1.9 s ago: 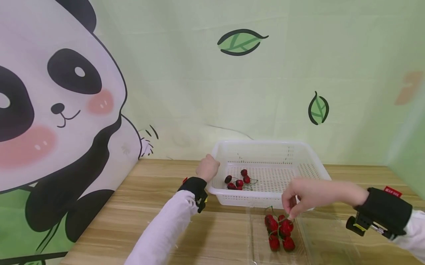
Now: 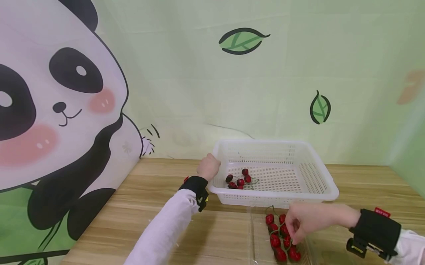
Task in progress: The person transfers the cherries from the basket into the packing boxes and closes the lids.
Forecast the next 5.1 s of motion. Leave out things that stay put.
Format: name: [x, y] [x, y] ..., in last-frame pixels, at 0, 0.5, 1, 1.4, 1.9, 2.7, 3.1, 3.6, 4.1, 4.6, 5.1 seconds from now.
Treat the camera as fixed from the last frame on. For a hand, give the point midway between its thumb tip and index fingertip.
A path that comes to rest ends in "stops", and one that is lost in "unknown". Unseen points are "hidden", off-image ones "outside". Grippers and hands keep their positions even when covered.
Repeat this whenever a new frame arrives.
left hand: [212, 160] [213, 160] [213, 160] [213, 160] [213, 160] [213, 160] [213, 159] [217, 154] [248, 157] [253, 168] [250, 174]
right hand: [285, 233] [285, 234] [281, 220] [283, 181] [300, 150] [300, 162] [304, 166] [307, 165] stops

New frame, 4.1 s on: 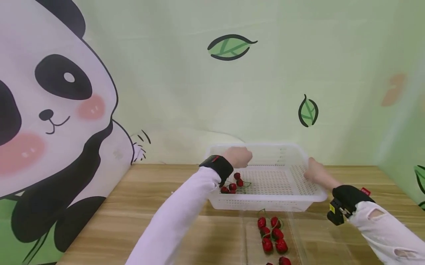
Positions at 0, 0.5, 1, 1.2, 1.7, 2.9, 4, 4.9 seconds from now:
pair of red cherries: [238, 180] hidden hidden hidden hidden [235, 177] [236, 166] [243, 170]
left hand: [240, 161] [245, 172] [242, 178] [243, 177] [240, 178] [235, 164] [234, 153] [236, 157]

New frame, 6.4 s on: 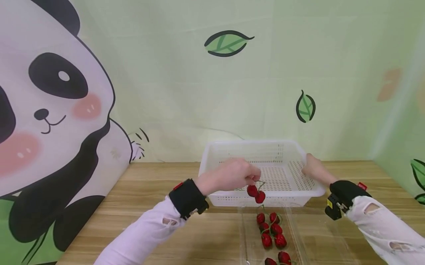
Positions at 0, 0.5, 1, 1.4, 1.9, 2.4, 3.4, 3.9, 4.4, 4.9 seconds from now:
pair of red cherries: [256, 194] [255, 208] [253, 219] [251, 220] [249, 221] [249, 221] [249, 228] stops
left hand: [249, 180] [249, 192] [249, 202] [249, 202] [248, 204] [249, 206] [245, 177] [232, 160] [228, 157] [229, 161]

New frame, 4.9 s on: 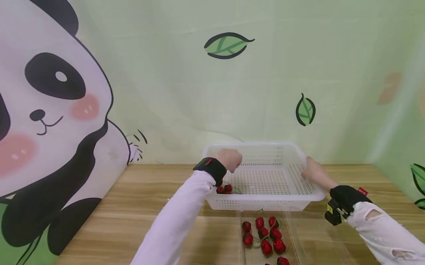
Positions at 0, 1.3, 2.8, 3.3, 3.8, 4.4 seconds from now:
pair of dark red cherries: [220, 189] hidden hidden hidden [219, 181] [223, 166]
left hand: [228, 164] [228, 174] [227, 177] unknown

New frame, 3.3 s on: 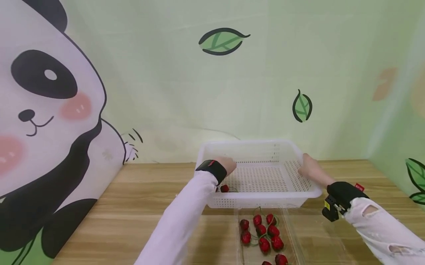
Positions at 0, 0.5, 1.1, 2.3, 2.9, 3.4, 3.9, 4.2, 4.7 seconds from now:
pair of dark red cherries: hidden [216, 179] [220, 164] [236, 161] [250, 188] [253, 222] [252, 250] [252, 257] [251, 258]

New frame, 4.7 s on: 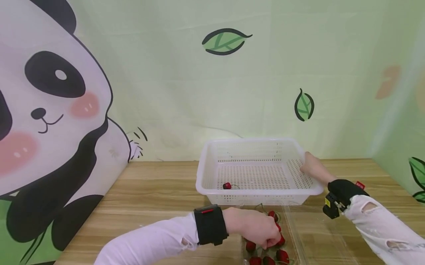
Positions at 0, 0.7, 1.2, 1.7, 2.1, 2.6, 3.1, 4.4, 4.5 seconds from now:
left hand: [259, 237] [269, 212] [252, 167] [235, 162] [233, 166] [234, 176] [233, 182] [227, 176] [227, 175]

